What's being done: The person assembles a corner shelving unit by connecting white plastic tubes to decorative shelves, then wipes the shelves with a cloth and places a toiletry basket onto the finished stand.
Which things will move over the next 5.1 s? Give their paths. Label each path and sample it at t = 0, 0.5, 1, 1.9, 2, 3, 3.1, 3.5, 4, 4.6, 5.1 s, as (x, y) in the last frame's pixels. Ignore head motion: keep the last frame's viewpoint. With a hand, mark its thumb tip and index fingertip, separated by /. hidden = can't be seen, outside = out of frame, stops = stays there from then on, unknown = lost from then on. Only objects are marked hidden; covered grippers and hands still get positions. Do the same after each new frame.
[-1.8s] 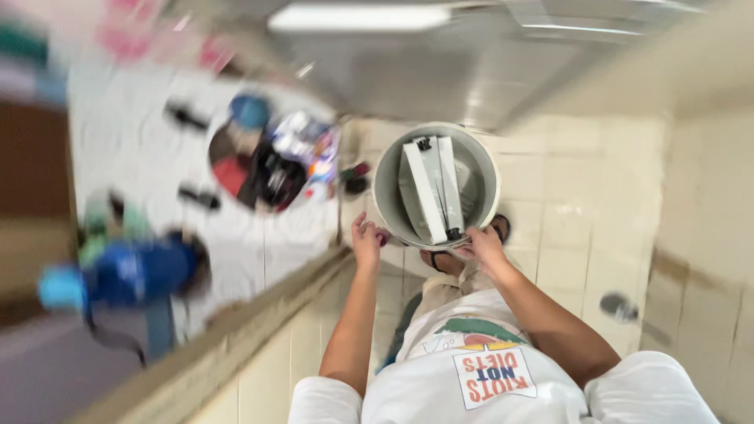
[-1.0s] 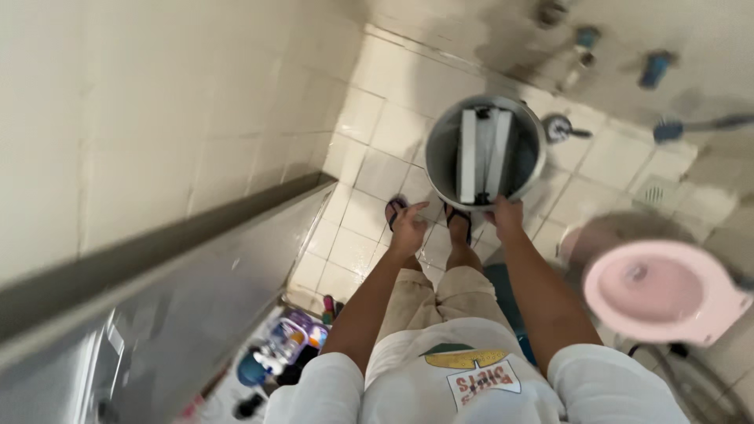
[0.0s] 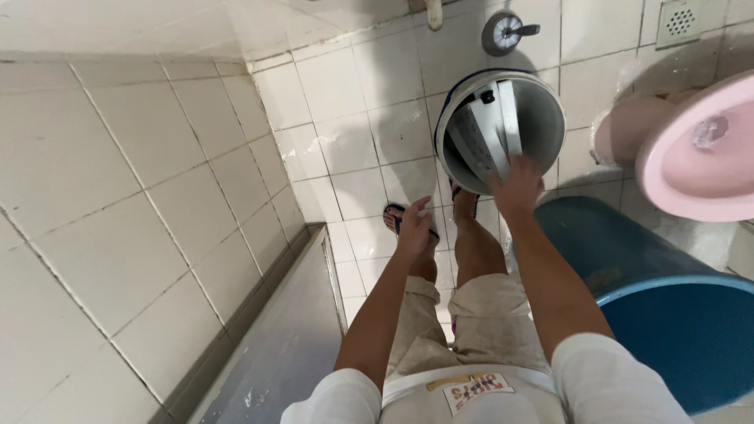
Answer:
grey plastic bucket: (500, 132) (500, 132) (500, 132) (500, 132) (500, 132) (500, 132) (500, 132) (500, 132) (500, 132) (500, 132) (511, 122)
white flower-patterned corner shelf: (509, 124) (507, 142) (412, 166) (378, 107) (380, 103) (388, 114) stops
white flower-patterned corner shelf: (487, 135) (487, 135) (487, 135) (504, 138) (506, 136) (490, 124) (500, 126) (483, 183) (291, 150) (344, 166) (350, 167)
stack of white corner shelves: (474, 144) (474, 144) (474, 144) (474, 144) (474, 144) (471, 136) (482, 140) (462, 180) (288, 164) (319, 166) (318, 161)
left hand: (428, 216)/(428, 199) (434, 201)/(432, 187) (375, 198)/(369, 184) (378, 133)/(380, 128) (379, 133)/(379, 130) (473, 131)/(474, 125) (482, 134)/(484, 126) (458, 179)/(457, 156) (307, 160)/(281, 144) (339, 158)/(330, 155) (454, 125)/(446, 97)
right hand: (497, 175)/(521, 154) (535, 191)/(548, 180) (453, 232)/(457, 220) (496, 142)/(522, 123) (504, 142)/(523, 130) (486, 149)/(520, 117) (501, 146)/(523, 130) (470, 191)/(501, 187) (319, 172)/(325, 145) (350, 162)/(355, 150) (477, 121)/(491, 107)

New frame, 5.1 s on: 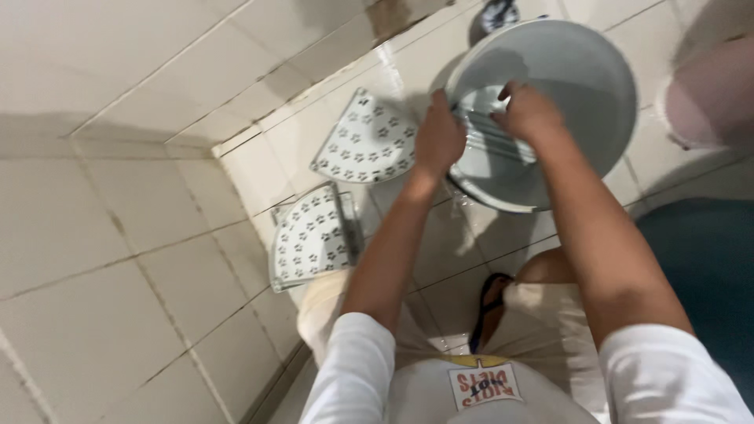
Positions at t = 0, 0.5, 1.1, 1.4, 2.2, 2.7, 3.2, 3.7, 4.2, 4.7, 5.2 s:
grey plastic bucket: (540, 115) (568, 167) (586, 154) (594, 122) stops
bundle of white plastic tubes: (495, 139) (521, 164) (546, 130) (595, 52) (349, 150) (344, 153) (357, 146) (347, 147) (347, 147) (325, 137) (291, 158)
white plastic tube: hidden hidden hidden hidden (376, 123) (439, 132) (431, 135) (440, 124) (464, 116) stops
left hand: (462, 122)/(440, 92) (490, 151)/(486, 118) (515, 126)/(510, 93) (556, 113)/(544, 66) (353, 129)/(353, 124) (353, 137)/(349, 127) (368, 130)/(365, 117) (358, 133)/(355, 122) (359, 136)/(355, 130) (334, 124)/(331, 127) (292, 139)/(282, 133)
right hand: (493, 119)/(506, 99) (502, 188)/(524, 142) (531, 150)/(560, 124) (560, 94)/(579, 64) (385, 134)/(374, 125) (440, 130)/(446, 135) (437, 134)/(441, 134) (444, 125)/(452, 124) (454, 138)/(478, 129) (379, 103)/(379, 101) (386, 77)/(390, 73)

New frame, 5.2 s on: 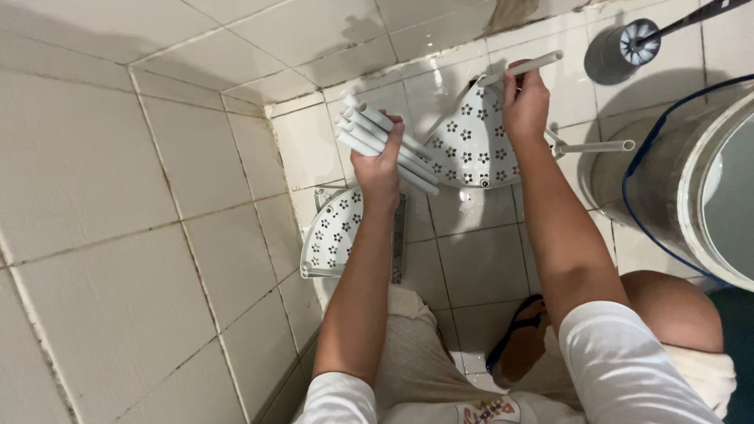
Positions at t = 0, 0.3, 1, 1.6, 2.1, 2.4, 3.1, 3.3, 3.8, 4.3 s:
white flower-patterned corner shelf: (389, 231) (389, 231) (389, 231) (389, 231) (389, 231) (389, 231) (376, 208) (400, 194) (505, 104) (532, 102)
bundle of white plastic tubes: (386, 146) (388, 142) (385, 134) (358, 139) (353, 140) (330, 150) (316, 159) (339, 172) (404, 166) (443, 181)
white plastic tube: (522, 67) (524, 47) (499, 60) stops
white plastic tube: hidden hidden (417, 134) (440, 143) (417, 152) (416, 157) (416, 157) hidden hidden hidden
left hand: (399, 126)/(385, 114) (399, 124)/(386, 112) (411, 129)/(398, 114) (374, 127)/(362, 113) (368, 128)/(356, 112) (344, 136)/(331, 122) (339, 164)/(320, 141) (358, 171)/(334, 139) (405, 126)/(401, 125) (438, 141)/(430, 137)
right hand: (508, 73)/(513, 69) (516, 50)/(523, 49) (428, 143)/(416, 121) (426, 152)/(434, 144) (410, 161)/(414, 150) (412, 195)/(424, 188) (402, 189)/(407, 190) (439, 149)/(438, 135) (646, 137)/(669, 115) (661, 126)/(658, 123)

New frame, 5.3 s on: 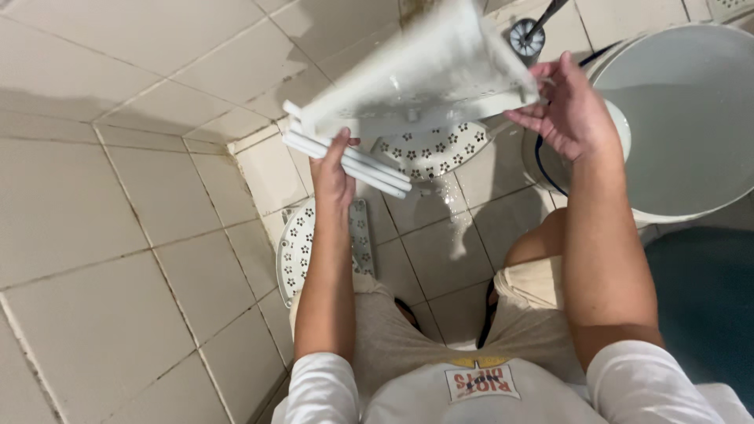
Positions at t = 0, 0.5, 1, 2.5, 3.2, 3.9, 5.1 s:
white flower-patterned corner shelf: (418, 82) (418, 107) (373, 108) (414, 102) (412, 120) (416, 122) (419, 123)
bundle of white plastic tubes: (346, 153) (369, 180) (379, 173) (410, 184) (413, 202) (421, 207) (429, 210)
left hand: (345, 131)/(333, 116) (340, 139)/(360, 129) (404, 154)/(384, 134) (392, 152)/(387, 146) (393, 174)/(389, 170) (403, 176)/(396, 174) (414, 177)/(417, 179)
right hand: (563, 64)/(533, 76) (535, 57)/(520, 42) (444, 144)/(437, 98) (493, 78)/(496, 67) (404, 35)/(417, 40) (408, 39)/(432, 52) (414, 38)/(428, 43)

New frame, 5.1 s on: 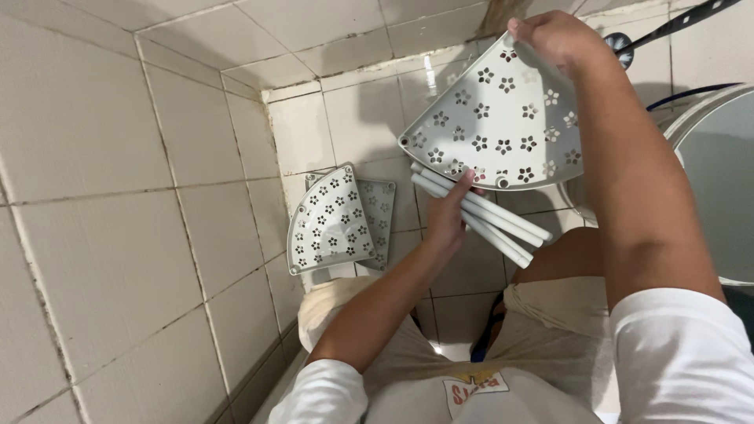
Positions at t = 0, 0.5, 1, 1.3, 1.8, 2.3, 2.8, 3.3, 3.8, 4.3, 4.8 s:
white flower-patterned corner shelf: (497, 120) (489, 121) (503, 119) (503, 119) (532, 92) (543, 108) (544, 108) (545, 103) (463, 96) (430, 79) (430, 78)
bundle of white plastic tubes: (477, 213) (467, 208) (397, 192) (397, 176) (442, 169) (452, 171) (449, 173) (438, 164) (453, 204) (464, 184) (460, 187)
left hand: (471, 175)/(471, 178) (456, 171)/(449, 164) (390, 164)/(384, 158) (400, 155)/(393, 134) (459, 158)/(461, 145) (474, 164)/(470, 154) (466, 165)/(469, 154) (456, 155)/(433, 144) (459, 174)/(450, 171) (477, 161)/(467, 141) (471, 156)/(470, 145)
right hand: (509, 23)/(518, 32) (502, 28)/(508, 33) (415, 135)/(404, 115) (409, 169)/(384, 132) (512, 173)/(524, 166) (502, 151)/(494, 146) (478, 150)/(480, 147) (497, 146)/(478, 138) (560, 142)/(548, 129) (492, 130)/(481, 129) (481, 138)/(479, 136)

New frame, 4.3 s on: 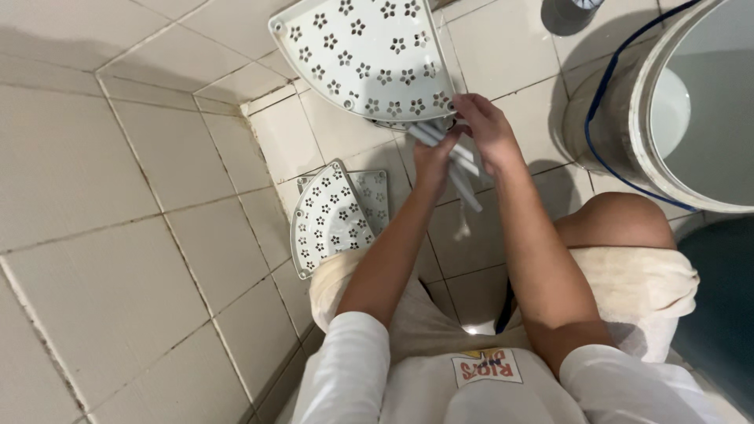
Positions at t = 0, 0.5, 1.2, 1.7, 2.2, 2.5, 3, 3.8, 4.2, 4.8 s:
white flower-patterned corner shelf: (371, 57) (374, 55) (420, 84) (389, 76) (381, 63) (366, 76) (366, 76) (366, 76) (455, 64) (467, 49)
bundle of white plastic tubes: (445, 159) (443, 163) (369, 116) (455, 163) (451, 153) (440, 135) (409, 121) (411, 107) (395, 120) (393, 132)
white plastic tube: hidden hidden hidden hidden hidden (471, 152) (526, 51) (487, 80) (601, 5) (601, 5)
left hand: (454, 133)/(440, 114) (449, 129)/(446, 118) (379, 129)/(351, 99) (481, 154)/(468, 132) (464, 128)/(459, 125) (449, 111)/(447, 95) (437, 107)/(436, 91) (418, 112)/(395, 79) (403, 135)/(389, 114) (401, 93)/(399, 62)
right hand: (460, 98)/(451, 100) (451, 108)/(451, 106) (505, 66)/(496, 58) (477, 99)/(467, 103) (461, 98)/(456, 109) (473, 125)/(471, 119) (486, 87)/(492, 81) (466, 98)/(474, 85) (503, 101)/(505, 96) (449, 137)/(449, 130)

